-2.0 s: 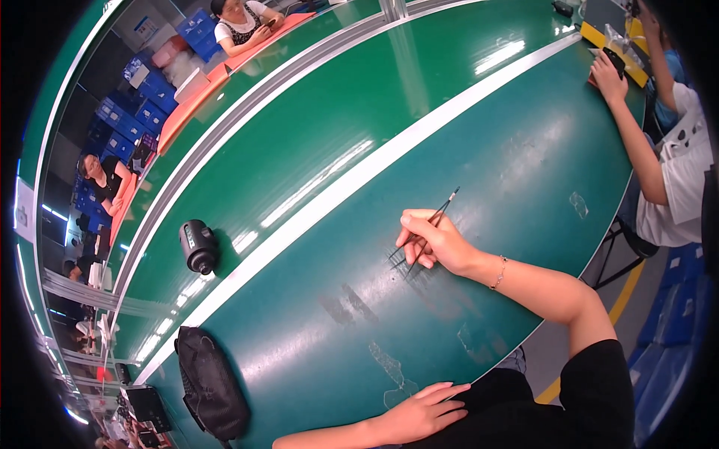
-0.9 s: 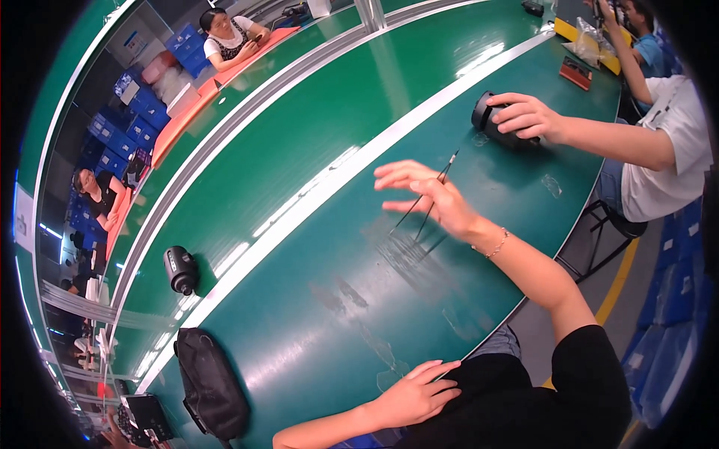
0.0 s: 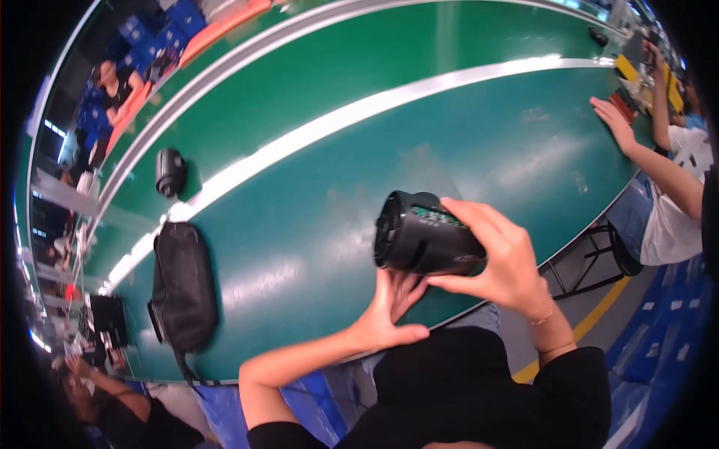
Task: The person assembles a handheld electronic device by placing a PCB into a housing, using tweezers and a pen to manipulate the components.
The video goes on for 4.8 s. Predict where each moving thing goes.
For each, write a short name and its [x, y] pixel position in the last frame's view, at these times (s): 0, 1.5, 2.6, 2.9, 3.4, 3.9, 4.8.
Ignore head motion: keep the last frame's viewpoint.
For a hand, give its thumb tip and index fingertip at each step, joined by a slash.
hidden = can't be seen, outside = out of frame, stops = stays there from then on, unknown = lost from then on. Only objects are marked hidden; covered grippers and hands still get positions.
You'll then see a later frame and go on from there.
black tweezers: hidden [518, 268] [545, 244] [551, 237] [554, 228] [546, 142] [470, 124]
black cylindrical device with green PCB: [429, 237] [445, 274] [487, 237] [496, 223] [506, 207] [510, 204] [323, 86]
left hand: [427, 333]/[390, 243] [433, 251]/[474, 242] [458, 240]/[488, 230] [460, 233]/[490, 226] [470, 227]/[490, 221] [435, 221]/[459, 216] [310, 69]/[301, 87]
right hand: [446, 267]/[457, 198] [503, 267]/[526, 264] [543, 241]/[549, 243] [557, 237]/[552, 238] [549, 224]/[554, 226] [535, 118]/[538, 142] [457, 112]/[466, 128]

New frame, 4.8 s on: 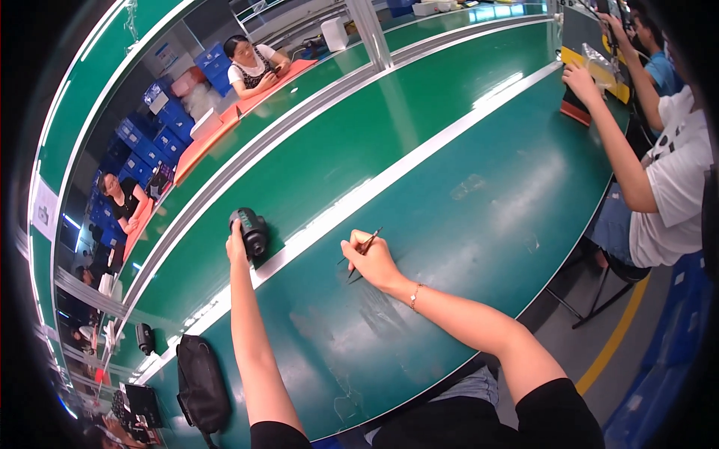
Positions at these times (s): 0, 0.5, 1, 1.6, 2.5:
black cylindrical device with green PCB: [249, 232] [227, 245] stops
left hand: [236, 219]/[241, 228] [378, 337]/[368, 299] [417, 434]/[434, 427] [423, 427]/[428, 422] [423, 426]/[426, 422]

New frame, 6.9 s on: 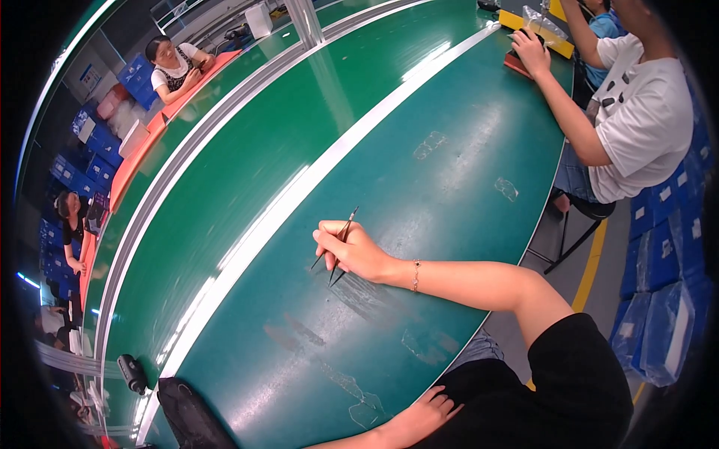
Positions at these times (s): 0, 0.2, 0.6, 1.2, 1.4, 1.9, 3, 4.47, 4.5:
black tweezers: [339, 241] [340, 241] [340, 242] [341, 242] [340, 242] [341, 237] hidden [455, 356] [454, 357]
black cylindrical device with green PCB: [534, 42] [534, 42] [534, 42] [534, 42] [534, 42] [534, 42] [368, 281] [427, 367] [427, 368]
left hand: [445, 415]/[451, 407] [445, 414]/[452, 407] [446, 414]/[451, 407] [445, 414]/[450, 407] [446, 414]/[451, 407] [440, 417]/[450, 408] [427, 379]/[346, 324] [379, 365]/[431, 335] [380, 365]/[431, 336]
right hand: [317, 233]/[327, 255] [316, 233]/[326, 254] [317, 233]/[328, 254] [316, 234]/[326, 255] [316, 234]/[326, 254] [320, 226]/[321, 250] [409, 287]/[395, 220] [452, 355]/[458, 341] [449, 356]/[457, 342]

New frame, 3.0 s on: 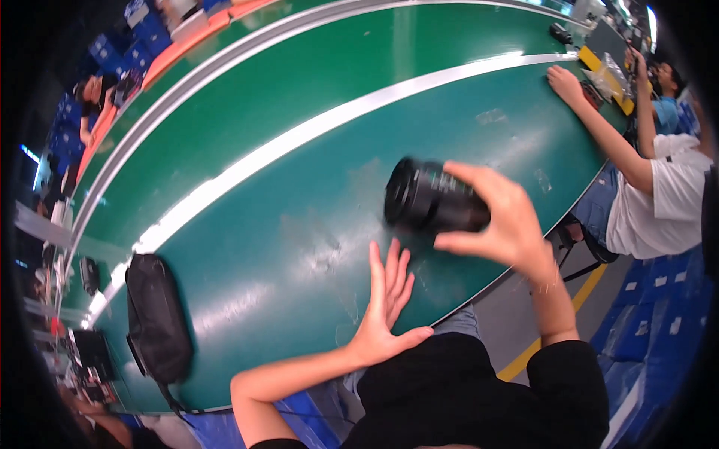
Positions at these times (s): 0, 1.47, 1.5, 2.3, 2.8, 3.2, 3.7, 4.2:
black cylindrical device with green PCB: [436, 201] [434, 315] [433, 316] [430, 313] stops
left hand: [433, 332]/[372, 250] [398, 300]/[445, 293] [398, 301]/[444, 294] [397, 303]/[452, 274] [397, 310]/[447, 273] [395, 312]/[446, 279] unknown
right hand: [450, 233]/[461, 165] [504, 292]/[508, 283] [501, 293]/[506, 284] [537, 299]/[516, 286] [519, 295]/[511, 289] [515, 295]/[509, 289] [522, 315]/[512, 294] [521, 303]/[510, 287]

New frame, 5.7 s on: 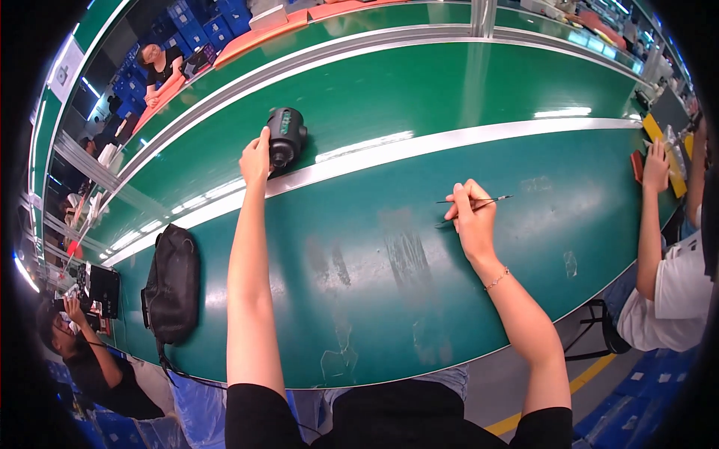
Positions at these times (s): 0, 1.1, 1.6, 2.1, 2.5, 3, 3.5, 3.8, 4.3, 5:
black tweezers: [474, 205] [472, 203] [476, 208] [479, 207] [480, 205] [491, 196] [488, 198] [488, 199] [488, 195] [489, 206]
black cylindrical device with green PCB: [284, 137] [185, 182] stops
left hand: [267, 130]/[261, 139] [400, 404]/[407, 399] [402, 406]/[412, 399] [404, 406]/[414, 398] [404, 406]/[414, 398] [403, 404]/[413, 398] [406, 403]/[406, 397] [404, 404]/[404, 398] [405, 402]/[407, 396] [407, 406]/[413, 399]
right hand: [457, 186]/[461, 209] [445, 197]/[453, 212] [444, 201]/[459, 222] [445, 200]/[460, 221] [446, 197]/[461, 219] [466, 181]/[472, 207] [460, 183]/[470, 209] [461, 184]/[469, 211] [461, 181]/[469, 206] [459, 192]/[468, 216]

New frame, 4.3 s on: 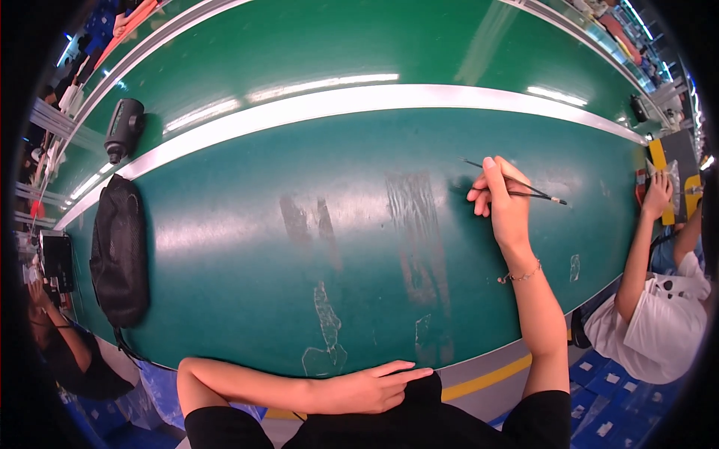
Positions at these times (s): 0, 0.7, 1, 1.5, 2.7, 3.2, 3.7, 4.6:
left hand: [385, 395]/[386, 389] [386, 398]/[391, 390] [385, 398]/[390, 390] [383, 397]/[388, 390] [315, 381]/[320, 368] [311, 384]/[315, 377] [309, 380]/[315, 372] [310, 372]/[309, 366]
right hand: [488, 159]/[489, 191] [483, 173]/[486, 204] [482, 172]/[485, 203] [485, 169]/[486, 201] [486, 164]/[483, 195] unknown

